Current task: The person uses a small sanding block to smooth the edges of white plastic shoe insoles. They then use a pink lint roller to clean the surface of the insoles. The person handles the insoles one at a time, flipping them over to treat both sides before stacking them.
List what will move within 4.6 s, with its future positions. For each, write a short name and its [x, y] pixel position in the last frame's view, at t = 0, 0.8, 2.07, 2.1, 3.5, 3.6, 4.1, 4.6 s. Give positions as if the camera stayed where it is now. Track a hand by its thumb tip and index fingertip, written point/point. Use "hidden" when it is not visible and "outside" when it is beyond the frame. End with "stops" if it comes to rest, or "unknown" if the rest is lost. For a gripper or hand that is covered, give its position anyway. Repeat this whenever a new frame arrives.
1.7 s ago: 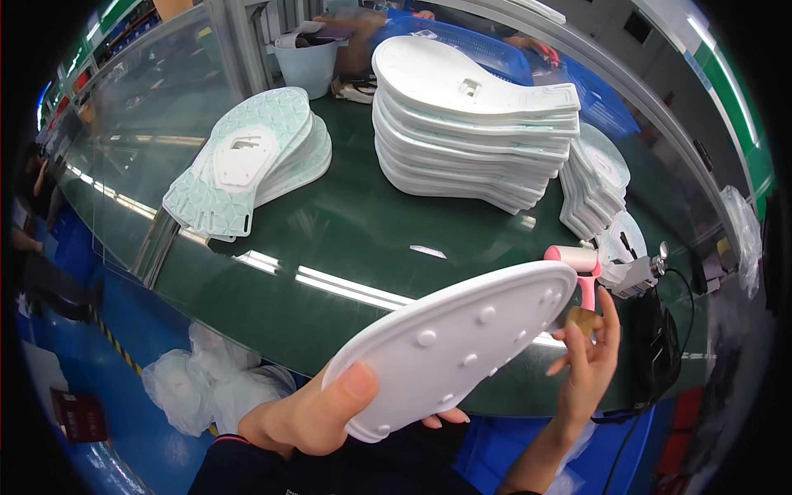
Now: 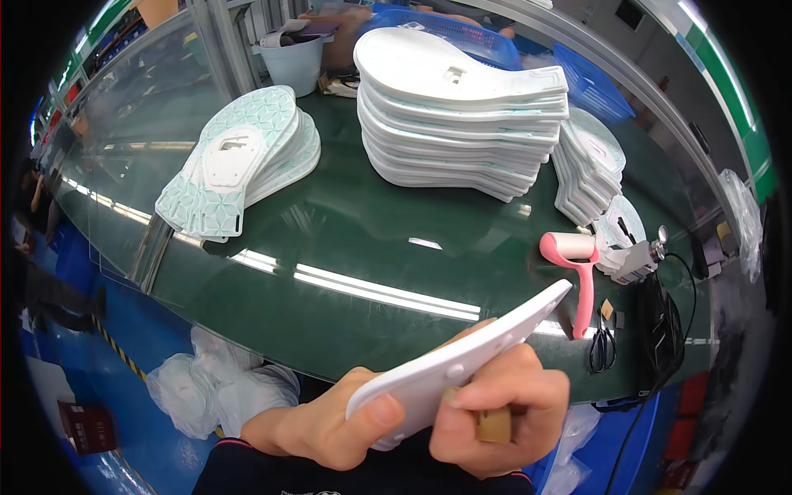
white plastic insole with raised bumps: [443, 369] [455, 375] [449, 392] [448, 391] [451, 398] [452, 397] [451, 395] [450, 387]
small tan sanding block: [494, 424] [542, 401] [517, 412] [521, 410] [531, 414] [538, 408] [528, 404] [521, 395]
left hand: [393, 405]/[441, 386] [410, 404]/[465, 334] [407, 428]/[477, 337] [409, 424]/[475, 337] [396, 401]/[454, 367] [399, 400]/[452, 365] [409, 393]/[456, 364] [403, 391]/[447, 367]
right hand: [428, 388]/[465, 383] [477, 394]/[538, 363] [445, 397]/[491, 382] [449, 393]/[497, 378] [469, 388]/[508, 380] [473, 385]/[519, 373] [468, 385]/[508, 373] [470, 378]/[510, 358]

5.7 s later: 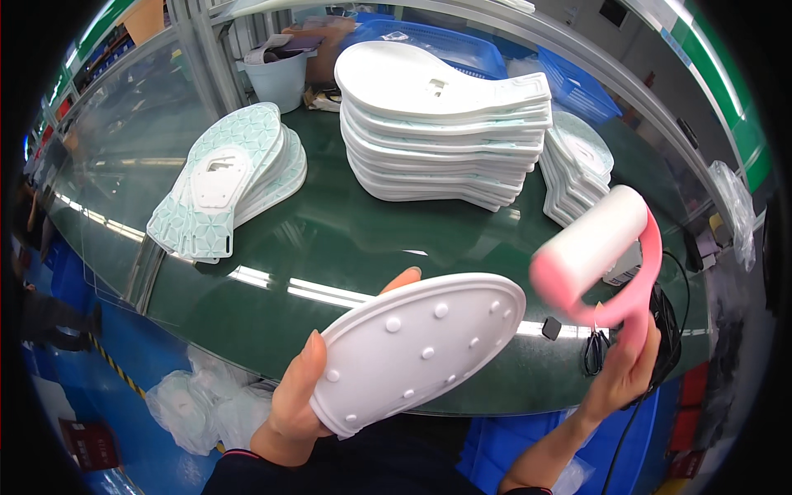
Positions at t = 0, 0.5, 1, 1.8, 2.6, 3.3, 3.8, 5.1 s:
white plastic insole with raised bumps: [415, 346] [398, 341] [394, 345] [385, 378] [382, 349] [397, 347] [414, 362] [428, 390]
pink lint roller: [604, 270] [487, 397] [480, 406] [601, 345] [458, 401] [585, 268] stops
small tan sanding block: [552, 328] [552, 328] [552, 328] [552, 328] [552, 328] [552, 328] [550, 331] [488, 441]
left hand: [312, 333]/[400, 280] [313, 322]/[406, 269] [299, 318]/[401, 258] [225, 363]/[343, 263] [250, 375]/[389, 263] [249, 322]/[350, 250] [265, 337]/[381, 261] [279, 402]/[415, 292]
right hand: [624, 341]/[629, 314] [547, 445]/[571, 389] [539, 441]/[565, 398] [627, 400]/[632, 367] [513, 487]/[544, 422] [603, 301]/[602, 289] [549, 339]/[560, 321] [479, 438]/[498, 412]

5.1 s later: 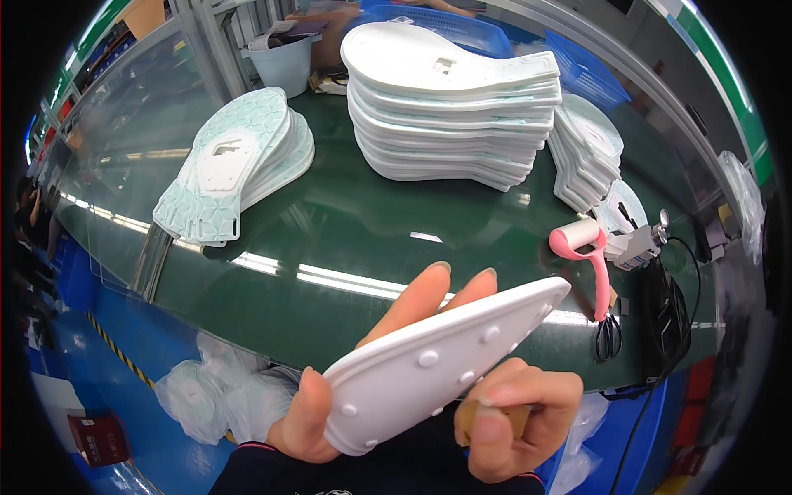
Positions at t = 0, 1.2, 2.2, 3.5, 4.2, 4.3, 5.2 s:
white plastic insole with raised bumps: [436, 365] [454, 317] [507, 315] [448, 312] [417, 363] [422, 357] [405, 369]
small tan sanding block: [501, 418] hidden hidden hidden [552, 303] [552, 303] [569, 367]
left hand: [276, 377]/[422, 263] [265, 264]/[376, 194] [404, 359]/[408, 285] [269, 315]/[313, 272] [375, 338]/[402, 288] [383, 332]/[404, 315] [359, 354]/[406, 338]
right hand: [489, 420]/[510, 391] [564, 390]/[538, 311] [550, 383]/[520, 340] [475, 423]/[469, 343] [478, 378]/[464, 332] [498, 351]/[492, 307] [554, 362]/[573, 333]

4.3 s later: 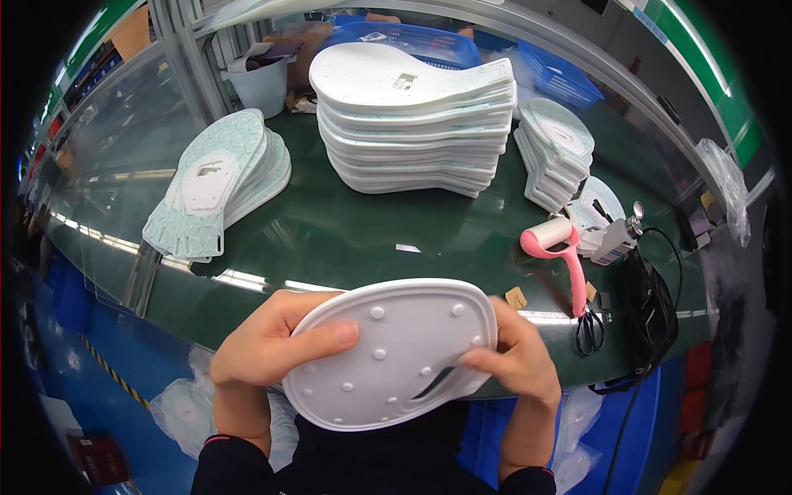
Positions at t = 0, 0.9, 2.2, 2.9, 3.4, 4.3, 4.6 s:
white plastic insole with raised bumps: [390, 354] [363, 359] [375, 390] [371, 387] [372, 393] [349, 372] [354, 368]
small tan sanding block: [516, 298] [533, 357] [512, 383] [512, 393] [509, 385] [513, 282] [513, 282]
left hand: [347, 328]/[371, 314] [324, 347]/[370, 335] [333, 390]/[390, 365] [321, 386]/[388, 357] [320, 396]/[401, 363] [284, 358]/[362, 327] [288, 351]/[358, 313]
right hand: [466, 347]/[459, 306] [518, 354]/[536, 325] [431, 378]/[496, 343] [433, 382]/[486, 349] [433, 377]/[488, 344] [582, 285]/[599, 268] [596, 277]/[601, 260]

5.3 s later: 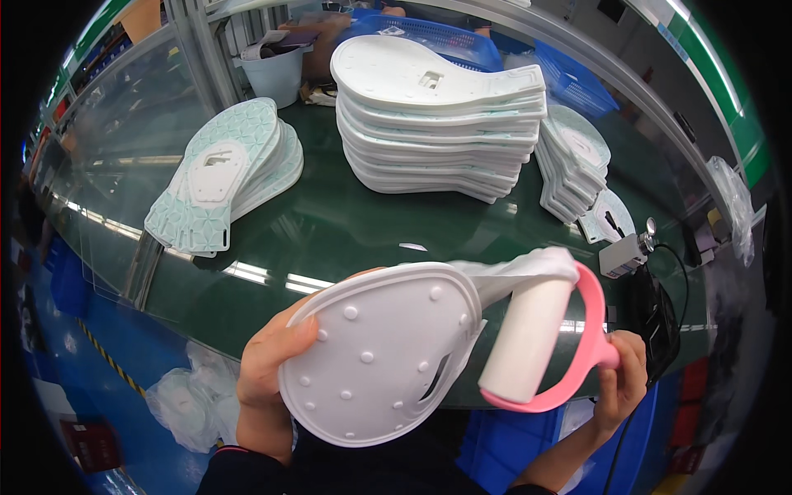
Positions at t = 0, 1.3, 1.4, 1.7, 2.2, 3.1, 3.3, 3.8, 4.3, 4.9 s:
white plastic insole with raised bumps: [377, 354] [362, 298] stops
pink lint roller: [547, 343] [628, 300] [630, 295] [569, 264] [544, 270] stops
white cloth: [520, 269] [523, 248] [518, 257] [526, 313] [541, 342] [654, 405] [654, 415] [632, 363] [594, 338] [628, 278]
left hand: [315, 321]/[368, 278] [455, 223]/[490, 205] [443, 217]/[484, 202] [432, 332]/[474, 230] [500, 390]/[501, 255] [534, 381]/[557, 362] [537, 428]/[564, 399] [600, 369]/[606, 352] [589, 332]/[589, 325] [525, 334]/[547, 304]
right hand: [593, 367]/[607, 339] [624, 342]/[621, 318] [623, 338]/[619, 316] [584, 315]/[588, 301] [577, 351]/[571, 320] [692, 385]/[715, 359] [701, 379]/[695, 353] [671, 353]/[661, 337] [589, 341]/[605, 303] [618, 282]/[625, 278]

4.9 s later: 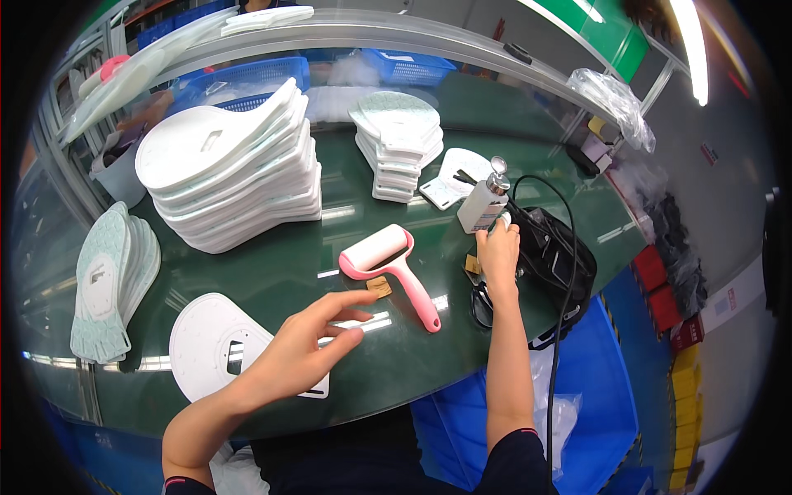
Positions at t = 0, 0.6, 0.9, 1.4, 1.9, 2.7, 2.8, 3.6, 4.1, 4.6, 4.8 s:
pink lint roller: [389, 264] [389, 264] [389, 264] [389, 264] [218, 305] [362, 246] [406, 236] [341, 259] stops
left hand: [358, 336]/[374, 298] [354, 355]/[372, 326] [350, 373]/[371, 342] [181, 366]/[160, 335] [302, 445]/[285, 404] [248, 399]/[237, 364] [214, 376]/[199, 345] [197, 370]/[184, 341] [203, 371]/[190, 341] [210, 370]/[202, 334] [223, 372]/[218, 333]
right hand: [492, 232]/[500, 224] [503, 225]/[506, 211] [502, 225]/[505, 213] [394, 293]/[403, 263] [254, 314]/[251, 289] [399, 263]/[403, 251] [430, 258]/[437, 251] [432, 261]/[439, 251] [435, 262]/[436, 260] [456, 432]/[456, 424] [452, 427]/[451, 419]

